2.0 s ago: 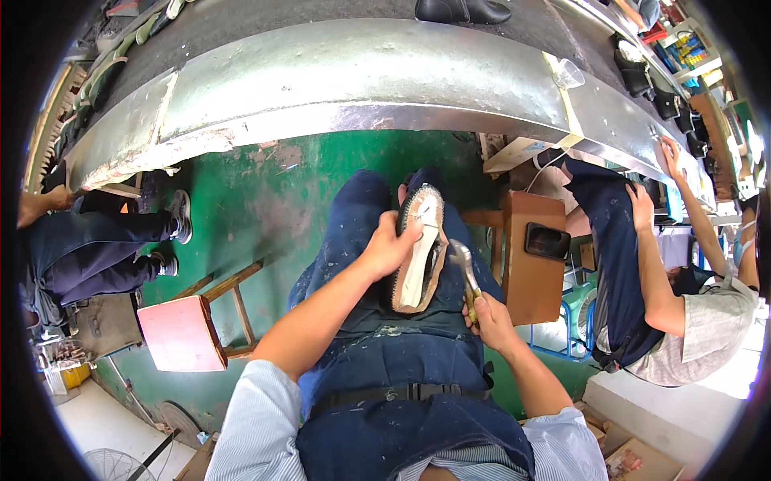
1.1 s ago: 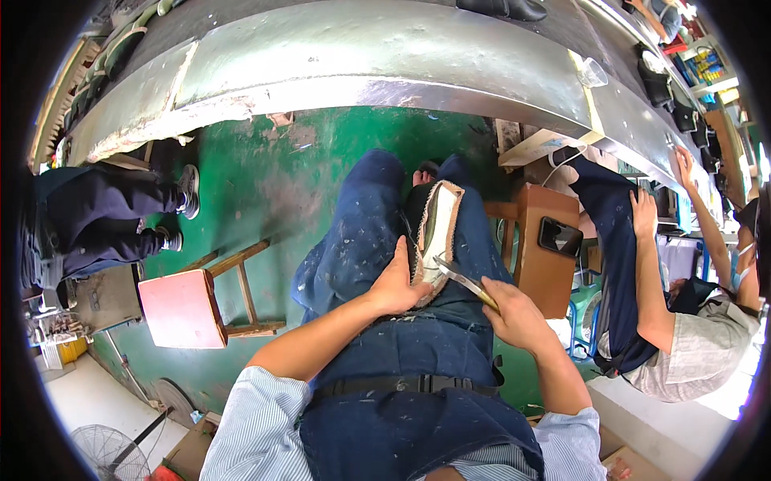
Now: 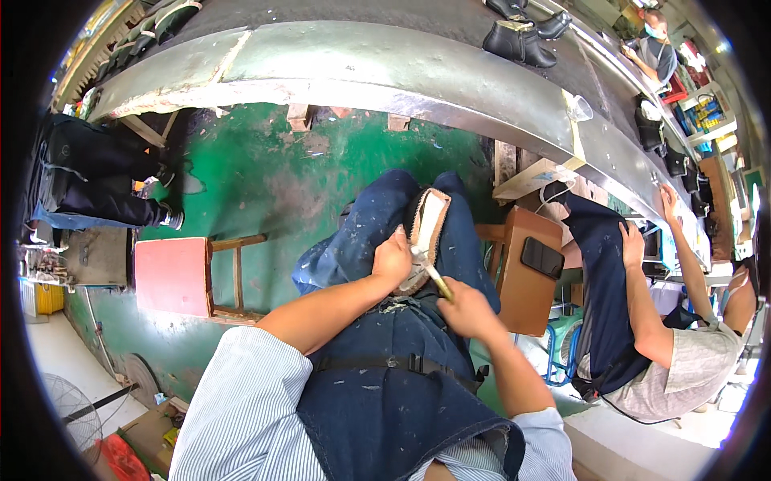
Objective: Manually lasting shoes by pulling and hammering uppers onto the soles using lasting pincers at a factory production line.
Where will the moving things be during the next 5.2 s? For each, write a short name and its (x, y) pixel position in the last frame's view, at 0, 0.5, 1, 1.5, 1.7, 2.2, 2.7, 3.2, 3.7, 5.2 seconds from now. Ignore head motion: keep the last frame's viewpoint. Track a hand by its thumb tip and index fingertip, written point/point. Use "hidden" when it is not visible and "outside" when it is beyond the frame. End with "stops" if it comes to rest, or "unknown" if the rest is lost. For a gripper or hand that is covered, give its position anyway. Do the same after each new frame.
lasting pincers with yellow handles: (436, 278) (447, 244) (455, 209) (449, 247) (442, 259) (472, 205) (435, 248) (440, 271) (455, 273) (450, 315)
left hand: (399, 228)/(400, 229) (415, 243)/(412, 215) (422, 246)/(427, 220) (411, 264)/(399, 232) (414, 267)/(396, 232) (412, 281)/(397, 244) (413, 282)/(400, 241) (415, 286)/(400, 243) (416, 284)/(401, 243) (407, 276)/(402, 213)
right hand: (441, 300)/(444, 289) (450, 259)/(454, 247) (458, 235)/(464, 242) (455, 264)/(463, 274) (450, 273)/(457, 283) (479, 229)/(471, 248) (445, 278)/(452, 278) (445, 299)/(453, 296) (450, 299)/(454, 303) (451, 250)/(451, 219)

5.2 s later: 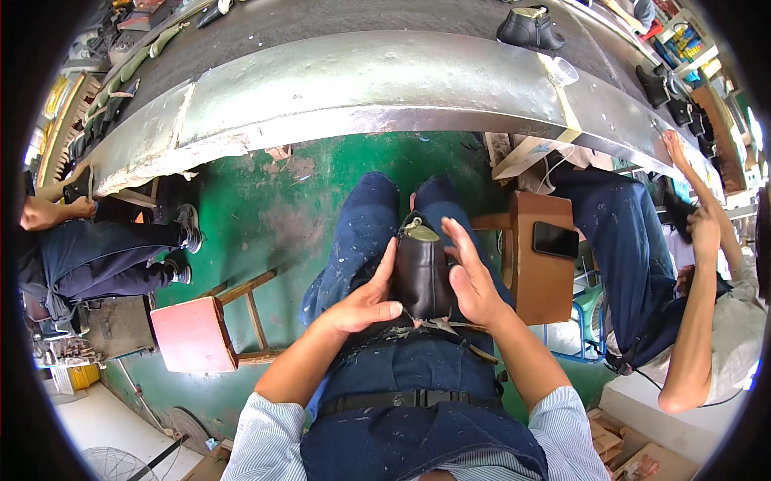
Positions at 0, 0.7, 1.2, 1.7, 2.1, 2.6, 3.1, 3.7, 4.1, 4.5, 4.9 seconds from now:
lasting pincers with yellow handles: (458, 335) (452, 321) (438, 308) (442, 307) (483, 276) (468, 259) (490, 283) (440, 170) outside outside outside
black ankle boot on a last: (422, 271) (310, 180) (336, 1) (397, 4) stops
left hand: (405, 306)/(390, 237) (270, 235)/(279, 186) (342, 17)/(319, 12) (313, 121)/(303, 96) (305, 267)/(313, 273) (269, 242)/(269, 237) (247, 307)/(239, 296) (203, 162)/(197, 153) (182, 104)/(175, 103) (187, 109)/(182, 105) (188, 113)/(182, 109)
right hand: (446, 269)/(441, 232) (459, 325)/(465, 312) (458, 320)/(465, 315) (458, 323)/(466, 314) (487, 296)/(480, 295) (462, 275)/(471, 270) (500, 303)/(503, 290) (445, 198)/(434, 200) (339, 8)/(339, 21) outside outside

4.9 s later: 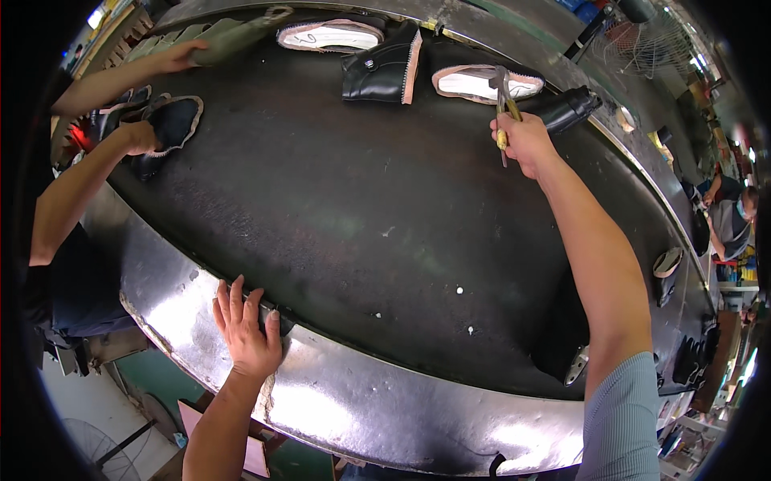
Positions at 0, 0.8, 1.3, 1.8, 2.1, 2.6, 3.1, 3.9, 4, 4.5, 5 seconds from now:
lasting pincers with yellow handles: (504, 106) outside outside outside outside outside outside outside stops
black ankle boot on a last: (485, 82) outside outside outside outside outside outside outside stops
left hand: (270, 315)/(256, 292) outside outside/(437, 469) outside outside outside/(409, 475) (392, 476)/(395, 463) outside/(418, 474) outside/(417, 474) outside/(428, 470) (417, 477)/(433, 470)
right hand: (494, 120)/(492, 129) outside outside outside outside outside outside outside/(436, 471) outside/(436, 474) outside outside

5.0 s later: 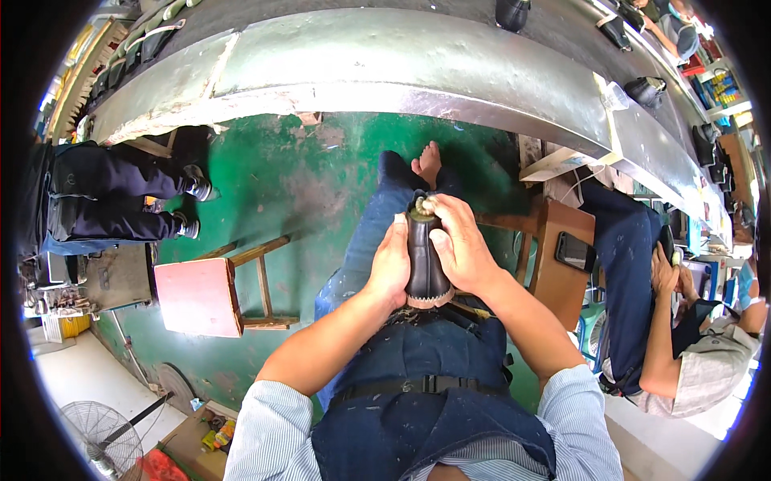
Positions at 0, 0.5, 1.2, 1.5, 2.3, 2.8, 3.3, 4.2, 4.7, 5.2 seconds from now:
lasting pincers with yellow handles: (470, 313) (470, 313) (459, 302) (488, 313) (481, 295) (460, 301) (490, 289) (471, 260) (440, 267) (457, 270)
black ankle boot on a last: (426, 255) (425, 245) (441, 208) (437, 262) (453, 256) (452, 255) (457, 249) (446, 259) (431, 248) (436, 249)
left hand: (396, 216)/(422, 216) (401, 207)/(426, 216) (443, 238)/(422, 181) (433, 247)/(428, 240) (437, 294)/(421, 246) (437, 303)/(421, 248) (445, 301)/(428, 247) (423, 250)/(432, 246) (390, 230)/(408, 236) (417, 239)/(411, 224)
right hand: (431, 236)/(430, 206) (431, 290)/(436, 193) (476, 335)/(479, 304) (498, 350)/(501, 325) (496, 326)/(491, 304) (482, 321)/(475, 298) (499, 318)/(497, 289) (484, 287)/(499, 282) (446, 288)/(452, 280) (476, 298)/(477, 284)

